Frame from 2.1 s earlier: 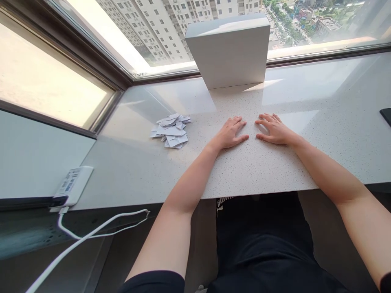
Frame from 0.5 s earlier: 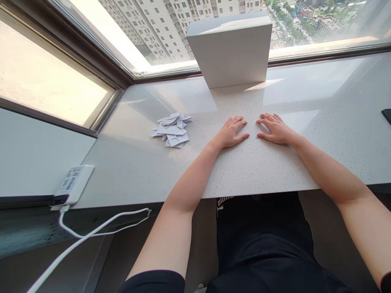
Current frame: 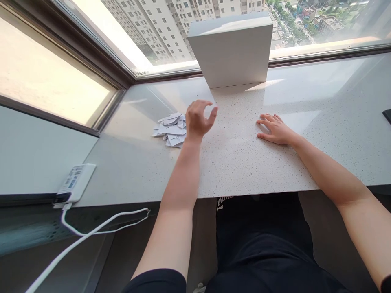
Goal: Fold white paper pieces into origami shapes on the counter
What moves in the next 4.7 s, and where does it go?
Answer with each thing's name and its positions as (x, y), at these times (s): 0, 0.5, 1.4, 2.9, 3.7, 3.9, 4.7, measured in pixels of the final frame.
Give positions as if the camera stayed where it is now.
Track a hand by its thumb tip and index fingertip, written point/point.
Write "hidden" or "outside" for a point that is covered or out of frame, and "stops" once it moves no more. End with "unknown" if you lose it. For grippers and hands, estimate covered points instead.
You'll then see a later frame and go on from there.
pile of white origami pieces: (172, 130) (176, 130) hidden (253, 145) stops
white origami heart: hidden hidden hidden (249, 148) (250, 149) (248, 146) (253, 127)
left hand: (215, 111)/(215, 110) (168, 118)/(165, 120) unknown
right hand: (256, 135)/(254, 123) (255, 136)/(253, 123) (259, 124)/(258, 109) (258, 130)/(257, 123) (259, 126)/(256, 122) (259, 127)/(256, 123) (259, 131)/(251, 119)

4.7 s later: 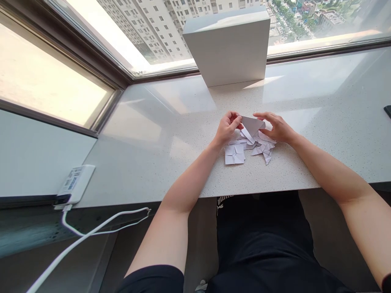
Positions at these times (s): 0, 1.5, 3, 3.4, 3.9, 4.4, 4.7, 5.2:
white origami heart: (252, 125) (237, 103) (240, 103) (243, 108) (244, 111) (246, 109) (241, 105) (230, 101)
white origami heart: hidden (258, 135) (258, 112) (252, 110) (251, 113) (251, 112) (245, 108) (233, 103)
left hand: (245, 114)/(239, 118) (242, 116)/(235, 122) (248, 118)/(242, 122) (252, 123)/(248, 123) (256, 126)/(255, 126) (257, 126)/(254, 127) (251, 121)/(248, 122) (241, 116)/(238, 118)
right hand: (258, 130)/(250, 118) (258, 131)/(252, 127) (255, 124)/(257, 123) (251, 125)/(254, 124) (250, 126)/(257, 125) (251, 125)/(256, 126) (252, 126)/(253, 128) (261, 134)/(259, 135)

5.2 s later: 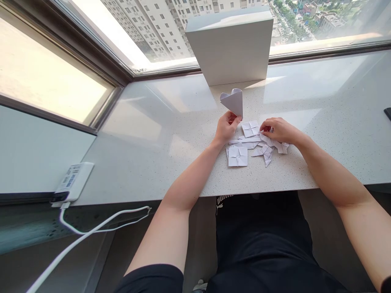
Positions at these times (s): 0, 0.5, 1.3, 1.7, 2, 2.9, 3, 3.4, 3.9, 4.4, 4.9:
white origami heart: (232, 100) (232, 100) (231, 99) (231, 100) (231, 100) (238, 104) (238, 104) (243, 105) (253, 113) (252, 116) (248, 112)
white origami heart: (234, 103) (234, 102) (233, 103) (234, 103) (234, 103) (240, 106) (240, 107) (245, 108) (255, 115) (254, 117) (250, 113)
white origami heart: hidden (267, 146) (267, 142) (267, 141) (268, 138) (270, 118) (270, 118) (269, 120) (261, 123) (260, 121) (263, 117)
left hand: (242, 116)/(239, 117) (242, 116)/(239, 118) (242, 115)/(239, 117) (242, 115)/(239, 117) (243, 116)/(239, 117) (248, 118)/(243, 121) (248, 119)/(243, 121) (248, 121)/(246, 122) (252, 128)/(254, 126) (253, 130)/(254, 130) (252, 125)/(252, 126)
right hand: (262, 134)/(260, 135) (259, 144)/(260, 138) (269, 128)/(271, 127) (273, 139)/(274, 136) (276, 136)/(279, 133) (264, 125)/(260, 116) (265, 127)/(260, 115) (271, 117)/(265, 114) (265, 119)/(258, 118) (262, 119)/(257, 115) (254, 123)/(261, 126)

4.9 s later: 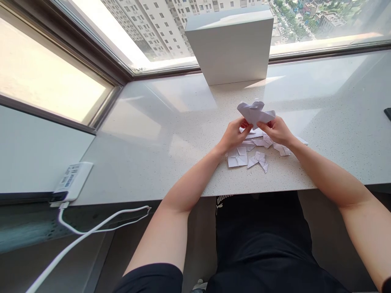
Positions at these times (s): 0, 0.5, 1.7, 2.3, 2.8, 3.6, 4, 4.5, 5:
white origami heart: (248, 112) (250, 114) (249, 110) (251, 116) (252, 119) (253, 120) (253, 119) (253, 116) (261, 100)
white origami heart: (250, 113) (252, 115) (251, 112) (253, 116) (254, 120) (254, 121) (255, 119) (254, 117) (263, 101)
white origami heart: (263, 117) (262, 118) hidden (257, 119) (255, 121) (255, 121) (255, 121) (255, 119) (264, 102)

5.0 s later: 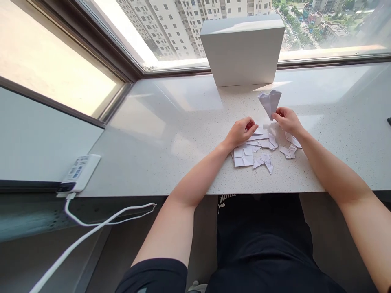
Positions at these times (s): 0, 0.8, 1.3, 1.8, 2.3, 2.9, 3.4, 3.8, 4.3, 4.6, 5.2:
white origami heart: (269, 103) (272, 91) stops
white origami heart: (271, 104) (273, 91) stops
white origami heart: (271, 105) (273, 91) stops
right hand: (269, 115)/(273, 118) (274, 97)/(276, 97) (274, 98)/(278, 93) (273, 97)/(277, 92) (275, 104)/(278, 100) (279, 123)/(277, 124) (283, 137)/(291, 131) (280, 138)/(287, 131) (263, 133)/(260, 130) (260, 129)/(260, 127) (260, 121)/(265, 125)

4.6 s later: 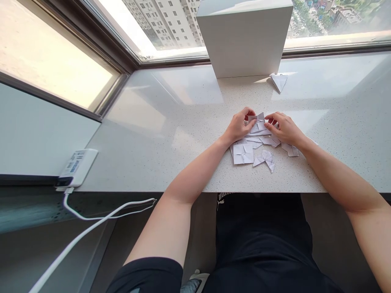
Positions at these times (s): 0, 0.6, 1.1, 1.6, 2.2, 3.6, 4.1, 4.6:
folded white paper square: (257, 122) (262, 118) (256, 113) (257, 113) (259, 111) (258, 112) stops
folded white paper square: (243, 154) (243, 154) (243, 153) (246, 151) (258, 124) (257, 114) (258, 114) (260, 116)
folded white paper square: hidden hidden hidden (240, 153) (240, 153) (240, 150) (243, 150) (260, 120)
left hand: (256, 121)/(254, 118) (261, 114)/(255, 118) (256, 107)/(250, 116) (256, 109)/(252, 115) (258, 110)/(255, 116) (257, 109)/(252, 114) (258, 110)/(253, 114) (260, 112)/(255, 117)
right hand: (263, 124)/(262, 123) (263, 116)/(268, 120) (244, 159)/(244, 148) (248, 159)/(248, 148) (257, 123)/(261, 124) (241, 158)/(238, 141) (246, 149)/(247, 144) (260, 117)/(269, 118)

